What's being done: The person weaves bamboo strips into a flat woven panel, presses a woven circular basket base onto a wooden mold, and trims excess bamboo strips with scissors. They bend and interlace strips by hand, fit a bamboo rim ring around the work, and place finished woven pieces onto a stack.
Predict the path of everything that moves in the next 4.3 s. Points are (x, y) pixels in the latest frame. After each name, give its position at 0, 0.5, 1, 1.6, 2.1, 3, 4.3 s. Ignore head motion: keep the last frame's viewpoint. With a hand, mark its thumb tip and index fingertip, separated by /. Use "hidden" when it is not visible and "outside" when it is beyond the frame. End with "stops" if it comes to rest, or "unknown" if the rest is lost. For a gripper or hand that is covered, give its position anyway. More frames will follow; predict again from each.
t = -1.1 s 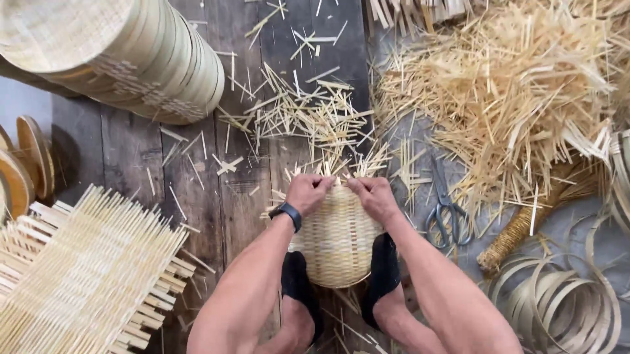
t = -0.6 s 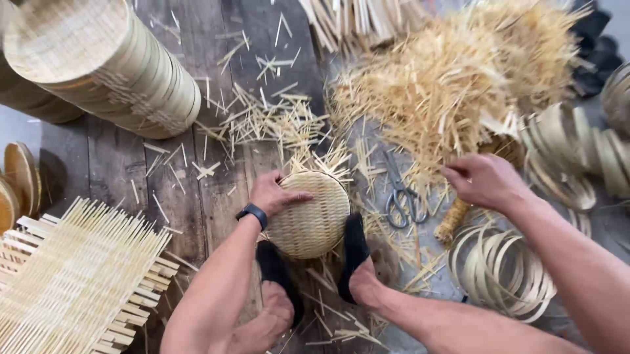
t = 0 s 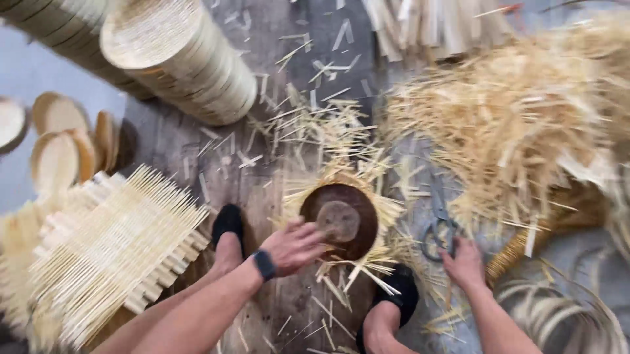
round woven bamboo basket base: (340, 224) (323, 213) (337, 212) (337, 212) (336, 215) (333, 223) (337, 228)
dark round wooden mold: (339, 221) (323, 209) (335, 209) (336, 214) (336, 217) (332, 225) (336, 230)
large metal scissors: (441, 218) (432, 234) (428, 240) (394, 220) (385, 213) (391, 220) (382, 213)
left hand: (315, 259)/(320, 252) (351, 242)/(354, 233) (336, 247)/(358, 214) (344, 236)/(337, 191) (341, 244)/(343, 196) (346, 246)/(344, 199) (331, 253)/(352, 221)
right hand: (440, 249)/(452, 239) (434, 260)/(434, 251) (419, 262)/(432, 260) (398, 237)/(414, 222) (394, 227)/(410, 215) (406, 227)/(413, 219) (403, 222)/(407, 212)

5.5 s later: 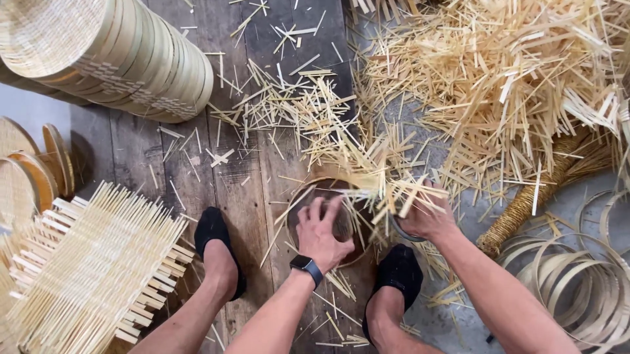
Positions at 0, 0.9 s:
large metal scissors: (392, 204) (440, 182)
right hand: (403, 212)/(410, 195) (427, 202)/(459, 196)

